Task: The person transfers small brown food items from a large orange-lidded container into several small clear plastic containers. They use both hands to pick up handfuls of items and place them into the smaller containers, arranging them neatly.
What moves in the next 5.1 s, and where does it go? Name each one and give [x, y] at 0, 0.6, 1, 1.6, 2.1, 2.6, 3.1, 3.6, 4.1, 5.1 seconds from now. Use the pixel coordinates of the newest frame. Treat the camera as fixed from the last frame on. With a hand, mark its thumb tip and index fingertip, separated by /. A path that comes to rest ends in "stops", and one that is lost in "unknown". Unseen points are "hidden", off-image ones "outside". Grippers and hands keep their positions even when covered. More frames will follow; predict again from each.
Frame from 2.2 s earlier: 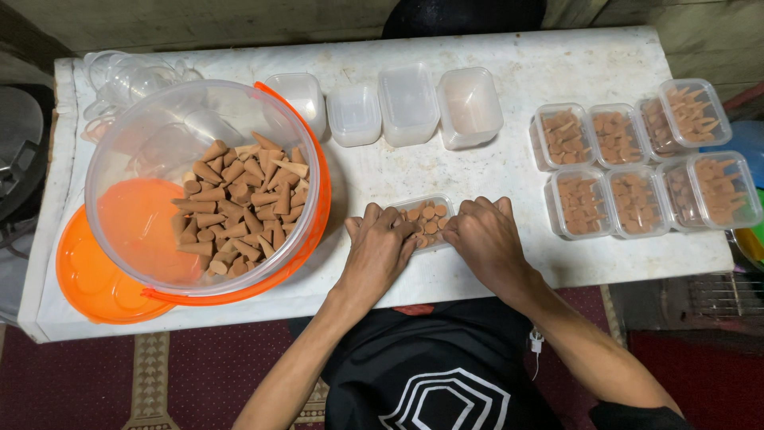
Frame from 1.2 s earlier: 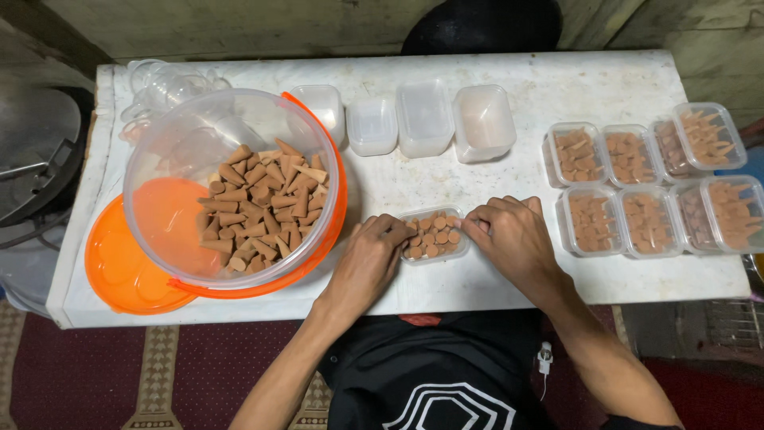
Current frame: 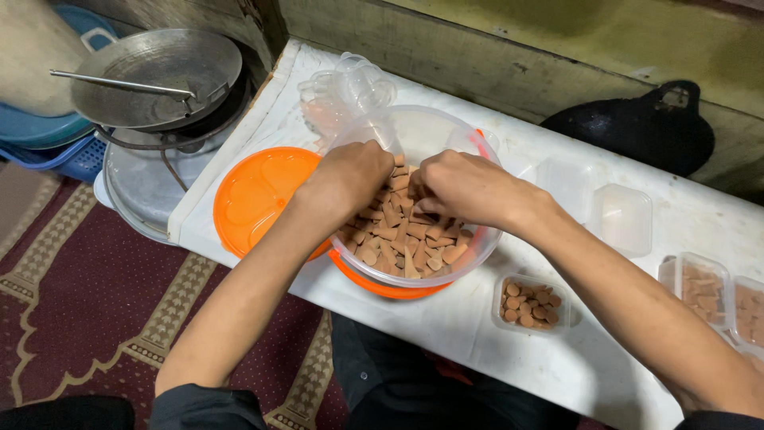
small brown cone: hidden hidden hidden hidden hidden hidden hidden hidden [623, 318] [573, 329]
small brown cone: hidden hidden hidden hidden hidden hidden hidden hidden [589, 323] [557, 326]
left hand: [364, 180]/[370, 182] [347, 167]/[355, 165] [338, 167]/[353, 166] [332, 177]/[350, 171] [337, 177]/[352, 180] [346, 187]/[358, 189] [377, 239]/[380, 222] [384, 221]/[384, 212] [588, 333]/[605, 321] [556, 333]/[557, 326]
right hand: [424, 212]/[434, 204] [381, 212]/[392, 204] [376, 216]/[382, 204] [388, 218]/[379, 209] [435, 199]/[432, 188] [439, 204]/[442, 198] [439, 208]/[444, 201] [456, 190]/[465, 177] [627, 328]/[617, 312] [577, 337]/[578, 334]

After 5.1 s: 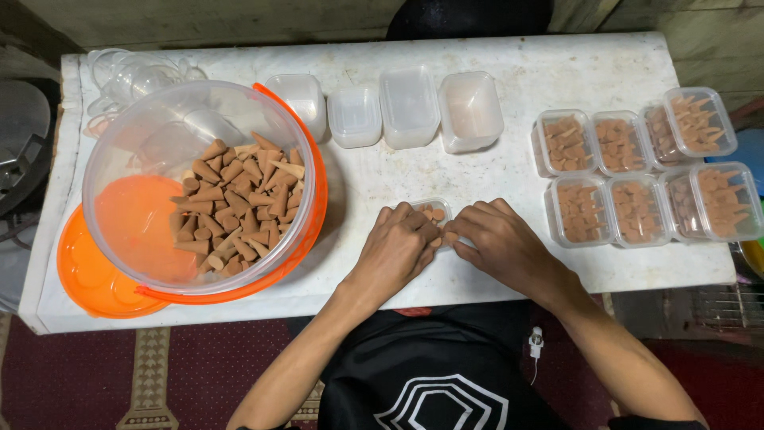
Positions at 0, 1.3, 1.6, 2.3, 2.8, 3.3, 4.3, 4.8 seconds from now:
small brown cone: [450, 236] [454, 251] [452, 247] [466, 234] [462, 239] [452, 239] [447, 243] [454, 241]
left hand: [435, 249]/[435, 241] [428, 253]/[428, 248] [432, 250]/[428, 243] [439, 253]/[440, 244] [434, 250]/[441, 243] [426, 247]/[436, 243] [439, 253]/[431, 251] [392, 236]/[410, 229]
right hand: [456, 242]/[455, 240] [458, 260]/[463, 258] [453, 255]/[461, 254] [464, 243]/[465, 230] [463, 249]/[459, 235] [457, 251]/[453, 239] [453, 251]/[452, 252] [457, 248]/[460, 240]

